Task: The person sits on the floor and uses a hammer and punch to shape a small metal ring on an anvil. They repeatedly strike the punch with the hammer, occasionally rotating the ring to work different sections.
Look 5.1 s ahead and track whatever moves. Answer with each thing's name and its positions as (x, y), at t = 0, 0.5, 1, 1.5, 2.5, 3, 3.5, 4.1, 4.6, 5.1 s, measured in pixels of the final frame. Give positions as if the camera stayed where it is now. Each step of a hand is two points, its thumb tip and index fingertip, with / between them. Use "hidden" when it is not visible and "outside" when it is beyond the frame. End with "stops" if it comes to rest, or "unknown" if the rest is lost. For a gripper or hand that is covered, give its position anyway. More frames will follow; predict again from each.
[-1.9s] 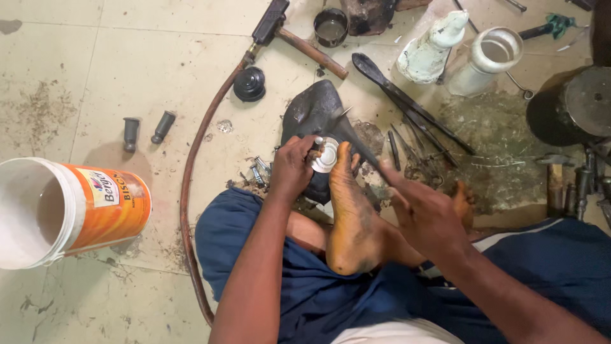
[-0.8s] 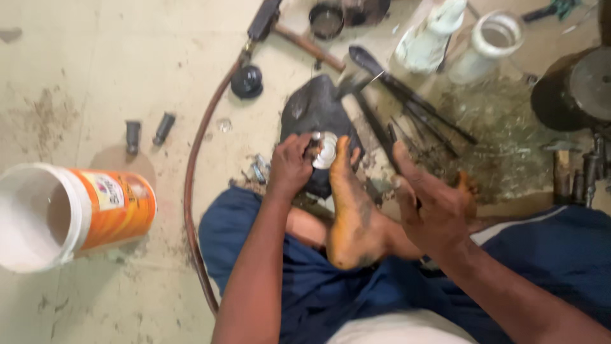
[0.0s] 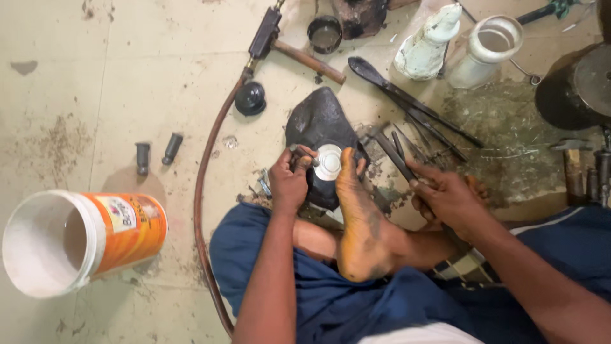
dark-handled hammer: (405, 170) (389, 145) (389, 145) (381, 141) (400, 170) (407, 141) (387, 139) (398, 131) (402, 130) (392, 128)
short steel punch: (305, 156) (307, 153) (307, 156) (321, 155) stops
left hand: (310, 156)/(311, 154) (315, 156)/(316, 150) (313, 160)/(314, 149) (321, 154)/(321, 142) (324, 157)/(322, 145) (323, 156)/(323, 149) (327, 154)/(322, 141) (324, 159)/(322, 147) (322, 161)/(326, 152) (323, 158)/(319, 146)
right hand: (412, 189)/(407, 167) (333, 151)/(333, 144) (338, 147)/(346, 147) (379, 157)/(384, 138) (397, 184)/(399, 162) (418, 174)/(415, 144) (400, 193)/(389, 161) (397, 206)/(398, 178) (415, 194)/(405, 188) (414, 189)/(406, 156)

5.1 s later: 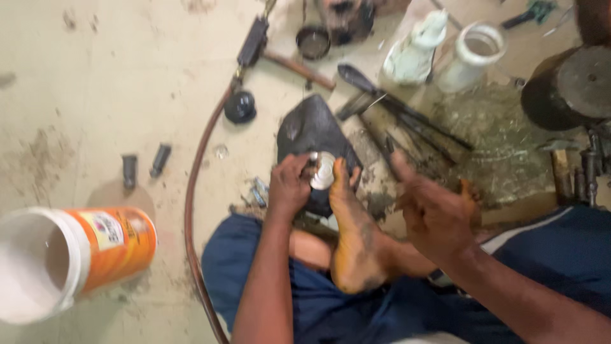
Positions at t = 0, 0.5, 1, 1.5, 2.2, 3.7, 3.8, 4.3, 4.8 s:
dark-handled hammer: (382, 143) (369, 151) (367, 155) (364, 162) (350, 185) (359, 173) (358, 176) (408, 183) (386, 161)
short steel punch: (312, 161) (312, 161) (314, 167) (309, 170) (310, 169) (312, 157) (311, 173) (294, 163) (289, 162)
left hand: (313, 168)/(309, 156) (309, 167)/(314, 153) (308, 171)/(312, 155) (313, 171)/(308, 169) (311, 163)/(311, 156) (310, 171)/(310, 159) (312, 172)/(311, 159) (299, 159)/(299, 156) (301, 163)/(301, 160)
right hand: (406, 197)/(396, 164) (399, 193)/(387, 158) (393, 196)/(380, 159) (396, 203)/(383, 163) (383, 224)/(365, 184) (391, 206)/(370, 167) (393, 206)/(371, 166) (421, 193)/(412, 175) (321, 164)/(328, 159)

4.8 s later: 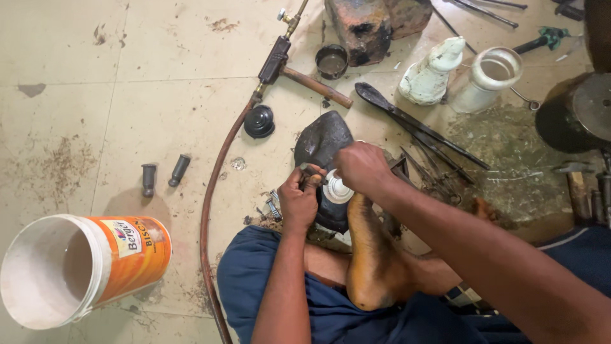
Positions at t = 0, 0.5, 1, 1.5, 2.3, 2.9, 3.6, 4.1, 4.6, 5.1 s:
dark-handled hammer: (404, 176) (404, 176) (418, 199) (433, 162) (416, 165) (389, 167) (400, 172) (386, 185) (384, 191) (387, 192)
short steel punch: (307, 173) (319, 176) (327, 177) (331, 175) (328, 174) (328, 167) (330, 178) stops
left hand: (319, 174)/(319, 171) (321, 180)/(324, 169) (325, 178)/(328, 167) (329, 183)/(331, 170) (328, 185)/(329, 175) (327, 184)/(329, 171) (331, 177)/(329, 167) (333, 174)/(330, 166) (328, 182)/(329, 171) (327, 182)/(330, 171)
right hand: (338, 176)/(345, 172) (341, 169)/(349, 169) (412, 208)/(412, 190) (424, 214)/(425, 178) (425, 226)/(426, 189) (411, 231)/(400, 194) (426, 215)/(418, 186) (415, 221)/(399, 184) (415, 223)/(404, 199) (416, 224)/(402, 192)

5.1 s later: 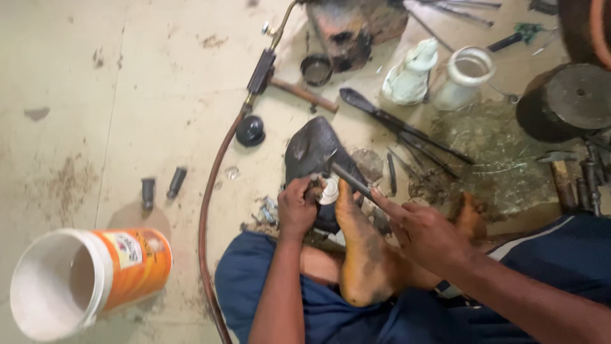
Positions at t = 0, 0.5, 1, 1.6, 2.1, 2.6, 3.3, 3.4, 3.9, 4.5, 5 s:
dark-handled hammer: (363, 188) (368, 193) (372, 193) (366, 193) (379, 176) (391, 183) (391, 183) (391, 183) (391, 183) (404, 189) (362, 188)
short steel punch: (316, 183) (316, 178) (317, 176) (316, 186) (304, 180) (283, 168) (276, 170) (278, 171) (303, 178) (307, 178) (315, 174)
round silver metal ring disc: (328, 188) (328, 188) (328, 188) (328, 188) (328, 188) (328, 188) (306, 179) (309, 180) stops
left hand: (312, 184)/(313, 173) (312, 192)/(314, 177) (312, 188)/(313, 176) (316, 175)/(316, 168) (306, 174)/(306, 163) (287, 168)/(286, 159) (283, 167)/(284, 161) (287, 167)/(288, 163) (305, 175)/(305, 165) (308, 175)/(310, 167) (315, 181)/(313, 166)
right hand: (395, 217)/(380, 187) (391, 229)/(378, 195) (398, 231)/(381, 200) (396, 224)/(380, 191) (409, 215)/(397, 178) (331, 172)/(322, 158) (326, 170)/(328, 165) (330, 169)/(333, 165) (329, 173)/(330, 168) (407, 194)/(408, 199) (402, 216)/(386, 194)

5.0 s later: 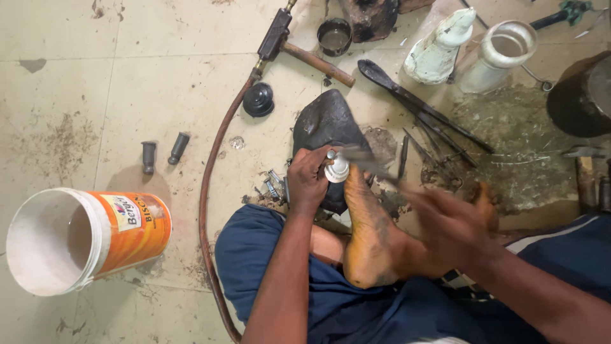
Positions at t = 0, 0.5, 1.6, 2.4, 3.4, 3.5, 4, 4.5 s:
dark-handled hammer: (390, 179) (417, 166) (408, 144) (413, 129) (372, 174) (391, 136) (386, 156) (368, 190)
short steel punch: (329, 159) (327, 152) (325, 154) (327, 154) (325, 171) (325, 160) (327, 167) (325, 174)
left hand: (329, 166)/(329, 150) (329, 169)/(329, 154) (324, 169)/(326, 158) (321, 168)/(326, 155) (322, 165)/(328, 154) (326, 173)/(328, 165) (330, 169)/(329, 160) (321, 169)/(332, 157)
right hand: (422, 210)/(409, 187) (427, 202)/(434, 176) (425, 196)/(427, 160) (433, 191)/(437, 155) (409, 210)/(384, 172) (418, 188)/(412, 150) (422, 200)/(401, 157) (400, 227)/(384, 195)

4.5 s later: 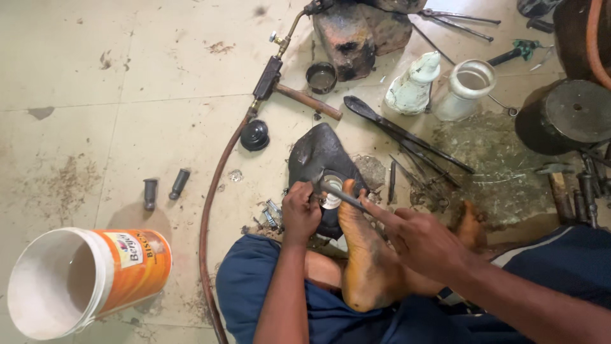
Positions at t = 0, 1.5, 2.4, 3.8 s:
dark-handled hammer: (357, 204) (363, 199) (393, 182) (409, 192)
short steel punch: (317, 192) (320, 186) (289, 169) (311, 181)
left hand: (313, 188)/(322, 176) (320, 180)/(320, 171) (290, 171)/(292, 163) (310, 186)/(313, 173)
right hand: (390, 238)/(373, 209) (391, 231)/(373, 195) (380, 176)/(373, 163) (406, 204)/(414, 189)

